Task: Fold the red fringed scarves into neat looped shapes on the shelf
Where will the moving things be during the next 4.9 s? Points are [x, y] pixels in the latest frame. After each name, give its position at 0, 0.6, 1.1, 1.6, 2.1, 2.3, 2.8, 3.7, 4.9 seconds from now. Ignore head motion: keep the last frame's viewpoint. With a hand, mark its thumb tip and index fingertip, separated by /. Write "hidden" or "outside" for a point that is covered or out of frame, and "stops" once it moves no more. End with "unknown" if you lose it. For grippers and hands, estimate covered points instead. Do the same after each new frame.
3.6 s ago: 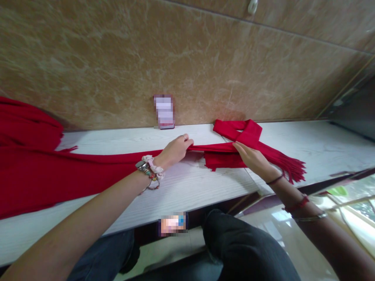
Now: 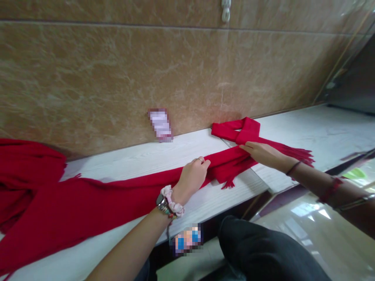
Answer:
long red fringed scarf: [132, 197] [139, 199] [143, 200] [148, 200] [143, 192] [144, 193] [146, 184] [142, 187] [138, 188]
left hand: [204, 167]/[208, 166] [210, 173]/[216, 172] [217, 173]/[221, 172] [235, 180]/[230, 169] [200, 162]/[205, 156] [209, 156]/[215, 154] [209, 165]/[211, 160] [198, 168]/[199, 164] [191, 166]/[199, 165]
right hand: [249, 150]/[240, 150] [260, 155]/[241, 149] [261, 154]/[247, 145] [262, 158]/[241, 147] [254, 157]/[239, 146] [259, 155]/[246, 145] [252, 156]/[238, 148] [249, 156]/[240, 153] [251, 156]/[247, 158]

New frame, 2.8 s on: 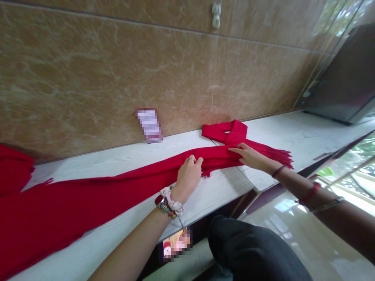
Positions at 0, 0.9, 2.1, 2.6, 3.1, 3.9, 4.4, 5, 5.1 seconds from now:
long red fringed scarf: [132, 188] [127, 192] [122, 193] [130, 193] [123, 196] [131, 202] [136, 207] [121, 194] [122, 193]
left hand: [199, 167]/[201, 161] [188, 170]/[189, 165] [181, 168]/[189, 167] [194, 168]/[198, 166] [188, 161]/[193, 162] [198, 167]/[203, 166] [216, 186]/[211, 175] [180, 158]/[184, 157] [177, 156]/[183, 156]
right hand: [240, 157]/[227, 150] [237, 157]/[229, 155] [239, 157]/[235, 159] [239, 160]/[233, 160] [247, 152]/[239, 152] [248, 159]/[242, 159] [241, 161]/[235, 161] [222, 151]/[219, 152] [223, 149]/[219, 149]

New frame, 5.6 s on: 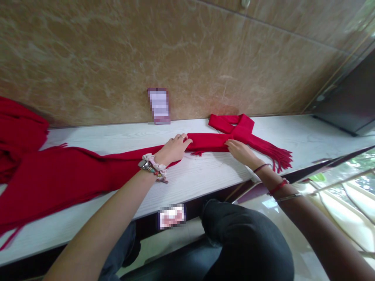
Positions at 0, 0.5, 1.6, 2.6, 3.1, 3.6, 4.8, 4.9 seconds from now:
long red fringed scarf: [129, 166] [149, 163] [132, 159] [147, 162] [140, 153] [136, 154] [123, 161] [124, 160]
left hand: [182, 146]/[190, 142] [170, 147]/[170, 141] [174, 155]/[177, 148] [153, 158]/[152, 143] [126, 152]/[137, 143] [36, 181]/[13, 167] outside [67, 161]/[66, 151]
right hand: [229, 147]/[224, 147] [214, 139]/[209, 135] [193, 147]/[186, 142] [197, 150]/[192, 142] [198, 150]/[193, 142] [152, 163]/[142, 151] [161, 157]/[153, 147] [172, 150]/[165, 140]

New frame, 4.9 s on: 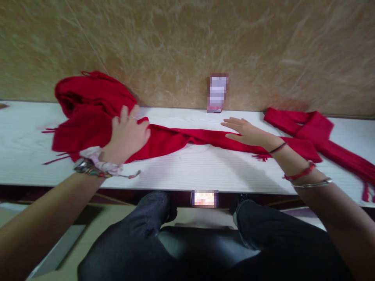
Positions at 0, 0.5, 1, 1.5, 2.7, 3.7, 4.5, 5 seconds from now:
left hand: [151, 129]/[149, 122] [185, 134]/[197, 130] [182, 138]/[190, 129] [207, 140]/[217, 140] [171, 136]/[172, 132] [161, 131]/[164, 130] [156, 139]/[161, 133] [154, 140]/[158, 139]
right hand: [226, 137]/[219, 126] [251, 142]/[244, 134] [250, 142]/[243, 135] [242, 151]/[234, 147] [237, 148]/[231, 146] [230, 145]/[224, 143] [238, 144]/[227, 141] [239, 147]/[227, 144]

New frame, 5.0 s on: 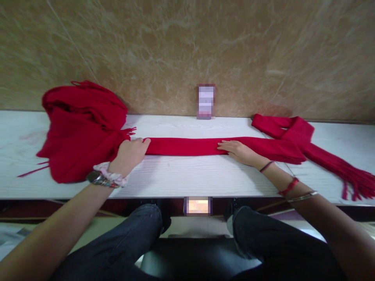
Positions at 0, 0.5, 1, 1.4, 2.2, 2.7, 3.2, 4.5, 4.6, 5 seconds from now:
long red fringed scarf: [171, 147] [168, 144] [168, 144] [167, 143] stops
right hand: [227, 152]/[216, 150] [227, 151]/[215, 147] [224, 154]/[214, 149] [214, 145]/[206, 140] [211, 150]/[209, 140] [206, 148]/[204, 138] unknown

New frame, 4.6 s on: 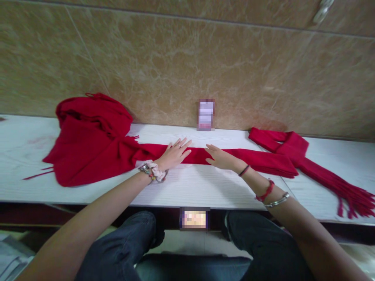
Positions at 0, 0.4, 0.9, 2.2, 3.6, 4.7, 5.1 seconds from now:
long red fringed scarf: [166, 154] [165, 153] [160, 159] [160, 163] [164, 161] stops
left hand: [188, 152]/[190, 143] [128, 138]/[125, 132] [108, 153]/[97, 137] [137, 168]/[147, 165] [159, 167]/[167, 158] [178, 161]/[180, 156] [180, 169]/[180, 157]
right hand: [207, 159]/[203, 150] [174, 160]/[171, 149] [177, 165]/[171, 156] [190, 164]/[182, 163] [197, 164]/[191, 156] [192, 170]/[187, 163] [187, 164]/[186, 163]

